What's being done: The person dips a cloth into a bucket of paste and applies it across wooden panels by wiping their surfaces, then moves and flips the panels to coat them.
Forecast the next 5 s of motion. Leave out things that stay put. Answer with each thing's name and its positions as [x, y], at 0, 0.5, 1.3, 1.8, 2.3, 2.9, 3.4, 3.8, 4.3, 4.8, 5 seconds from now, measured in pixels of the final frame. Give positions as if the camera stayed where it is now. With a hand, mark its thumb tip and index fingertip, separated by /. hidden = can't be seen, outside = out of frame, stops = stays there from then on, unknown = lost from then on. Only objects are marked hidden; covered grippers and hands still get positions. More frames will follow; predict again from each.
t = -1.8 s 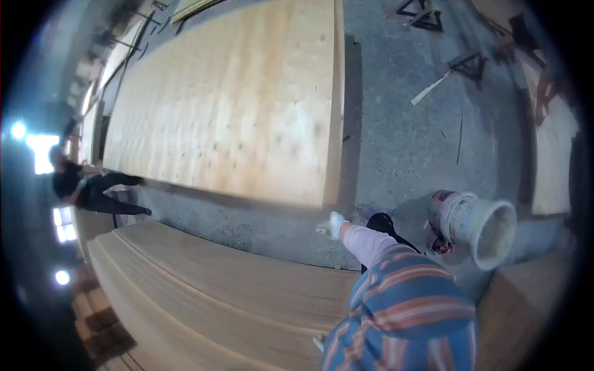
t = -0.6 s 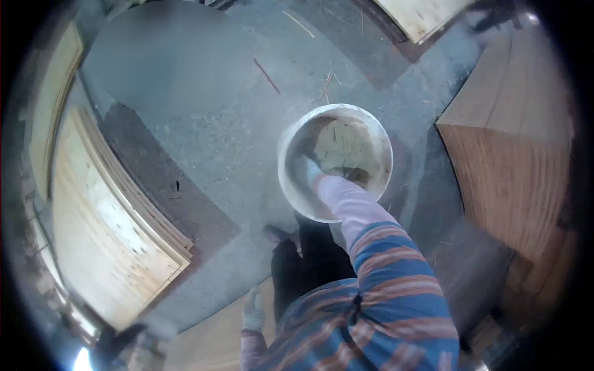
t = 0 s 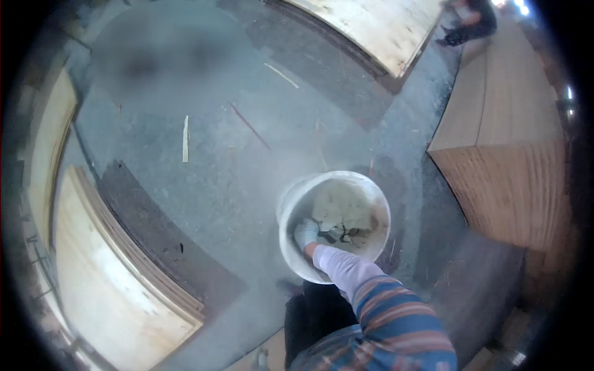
putty scraper with grey paste wad: [316, 232] [315, 252] [135, 294] [158, 327] [97, 268] [171, 347] [135, 287] [135, 305] [89, 228] [88, 264] [87, 254]
left hand: [261, 340]/[259, 332] [236, 367]/[233, 366] [151, 327]/[145, 329] [153, 326]/[145, 324] [125, 321]/[121, 323] [125, 321]/[121, 323] [127, 321]/[122, 322] [109, 301]/[104, 299] [104, 295]/[99, 295] stops
right hand: [298, 227]/[297, 225] [322, 246]/[317, 239] [134, 293]/[131, 289] [159, 328]/[156, 323] [92, 266]/[93, 262] [172, 348]/[168, 345] [132, 287]/[133, 282] [132, 303]/[133, 299] [86, 228]/[89, 223] [85, 262]/[86, 259] [85, 256]/[87, 253]

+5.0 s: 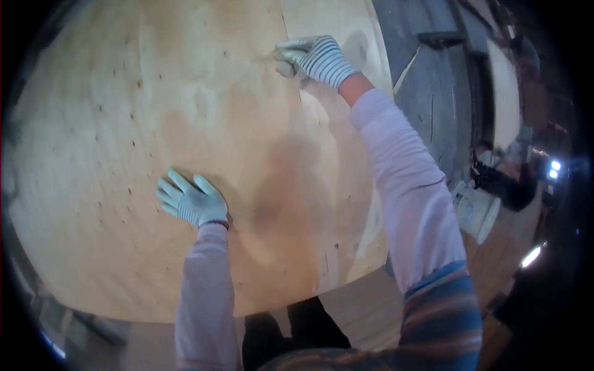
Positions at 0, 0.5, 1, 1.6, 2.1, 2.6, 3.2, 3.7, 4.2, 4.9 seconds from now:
putty scraper with grey paste wad: [289, 60] [332, 288] [286, 263] [230, 299] [155, 188] [226, 326] [191, 326] [56, 266] [83, 288] [97, 306]
left hand: [196, 179]/[170, 174] [207, 196]/[186, 179] [169, 287]/[153, 283] [134, 257]/[117, 250] [126, 249]/[108, 243] [138, 287]/[130, 279] [126, 305]/[114, 300] [68, 274]/[61, 271] [69, 275]/[62, 272] [74, 296]/[68, 294]
right hand: [287, 61]/[285, 59] [334, 290]/[333, 282] [291, 263]/[290, 254] [226, 298]/[224, 286] [160, 194]/[153, 184] [228, 329]/[228, 324] [191, 328]/[188, 323] [56, 269]/[54, 263] [85, 293]/[83, 287] [100, 310]/[97, 305]

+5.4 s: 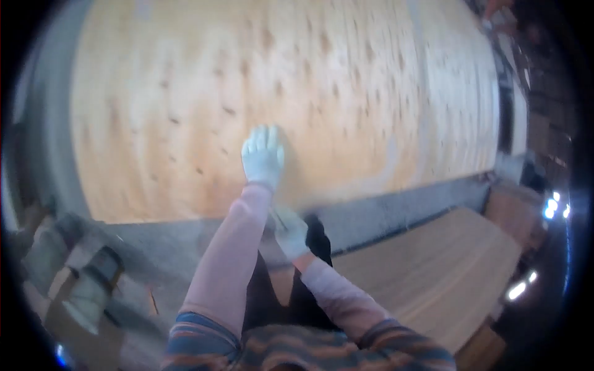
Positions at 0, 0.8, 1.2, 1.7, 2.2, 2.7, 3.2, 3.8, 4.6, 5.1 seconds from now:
putty scraper with grey paste wad: [277, 219] [227, 14] [220, 217] [131, 23] [118, 204] [187, 195] [131, 184] [90, 185] [92, 186] [122, 311]
left hand: [271, 144]/[260, 124] [131, 126]/[117, 120] [131, 134]/[117, 122] [76, 156]/[65, 156] [80, 158]/[69, 161] [78, 169]/[76, 165] [78, 169]/[79, 166] [72, 209]/[74, 207] [84, 234]/[87, 232] [123, 291]/[127, 279]
right hand: [278, 217]/[277, 205] [229, 9]/[229, 10] [220, 223]/[220, 211] [130, 11]/[135, 8] [122, 209]/[113, 198] [184, 197]/[192, 191] [132, 198]/[132, 189] [96, 203]/[90, 193] [92, 185]/[92, 177] [131, 317]/[126, 306]

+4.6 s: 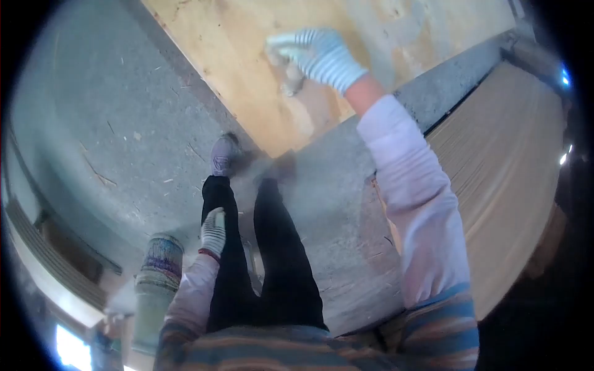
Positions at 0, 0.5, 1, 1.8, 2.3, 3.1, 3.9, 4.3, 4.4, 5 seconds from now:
putty scraper with grey paste wad: [285, 63] [373, 255] [500, 320] [479, 297] [518, 274] [549, 227] [537, 221] [563, 168] [565, 177] [547, 190]
left hand: [220, 213]/[222, 209] [415, 191]/[395, 180] [528, 214]/[525, 207] [520, 268]/[520, 269] [535, 223]/[533, 228] [554, 138]/[554, 140] [559, 176]/[559, 179] [564, 145]/[564, 148] stops
right hand: [288, 58]/[278, 48] [387, 250]/[377, 240] [501, 323]/[501, 317] [481, 295]/[479, 295] [519, 276]/[516, 278] [550, 230]/[547, 231] [538, 219]/[536, 220] [564, 173]/[562, 174] [566, 181]/[564, 182] [548, 189]/[545, 193]

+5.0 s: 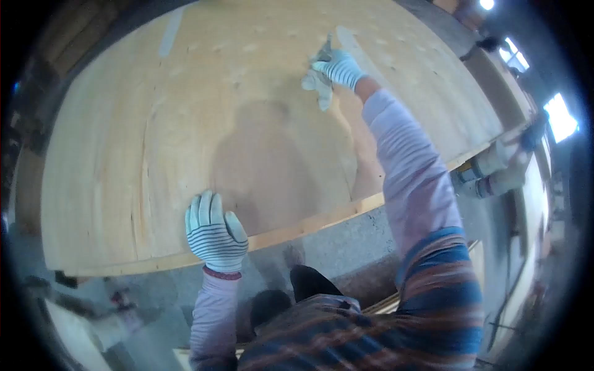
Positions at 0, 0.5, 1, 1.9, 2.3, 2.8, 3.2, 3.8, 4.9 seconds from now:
putty scraper with grey paste wad: [320, 74] [301, 243] [163, 50] [113, 246] [75, 216] [36, 205] [71, 114] [46, 258] [62, 264]
left hand: [225, 216]/[218, 199] [185, 274]/[181, 260] [99, 244]/[91, 230] [93, 284]/[87, 277] [69, 289]/[64, 283] [46, 252]/[42, 245] [43, 245]/[43, 240] [36, 249]/[35, 240] [35, 239]/[36, 230]
right hand: [319, 75]/[321, 68] [305, 243]/[304, 224] [160, 39]/[162, 41] [106, 238]/[107, 225] [73, 217]/[75, 210] [33, 203]/[35, 199] [67, 108]/[71, 102] [48, 264]/[46, 256] [58, 264]/[62, 256]

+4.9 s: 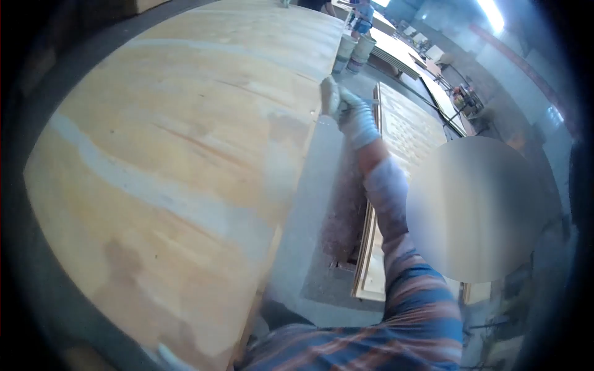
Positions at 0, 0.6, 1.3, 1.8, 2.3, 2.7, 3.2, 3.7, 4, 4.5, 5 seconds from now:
putty scraper with grey paste wad: [331, 99] [338, 286] outside hidden hidden hidden hidden hidden hidden hidden outside
smooth plywood panel: [200, 88] [200, 88] [200, 88] [200, 88] [255, 128] [323, 132] [365, 96] [503, 105] [476, 175] [444, 248] [444, 248]
left hand: [158, 343]/[136, 340] [178, 350]/[166, 339] outside outside [286, 357]/[287, 356] [125, 294]/[98, 292] [242, 291]/[184, 257] unknown
right hand: [333, 95]/[326, 93] [341, 264]/[333, 253] outside [320, 337]/[291, 333] [300, 335]/[297, 335] [421, 315]/[411, 322] [347, 301]/[344, 305] [377, 297]/[358, 296] [380, 295]/[364, 296] [354, 297]/[344, 298] outside

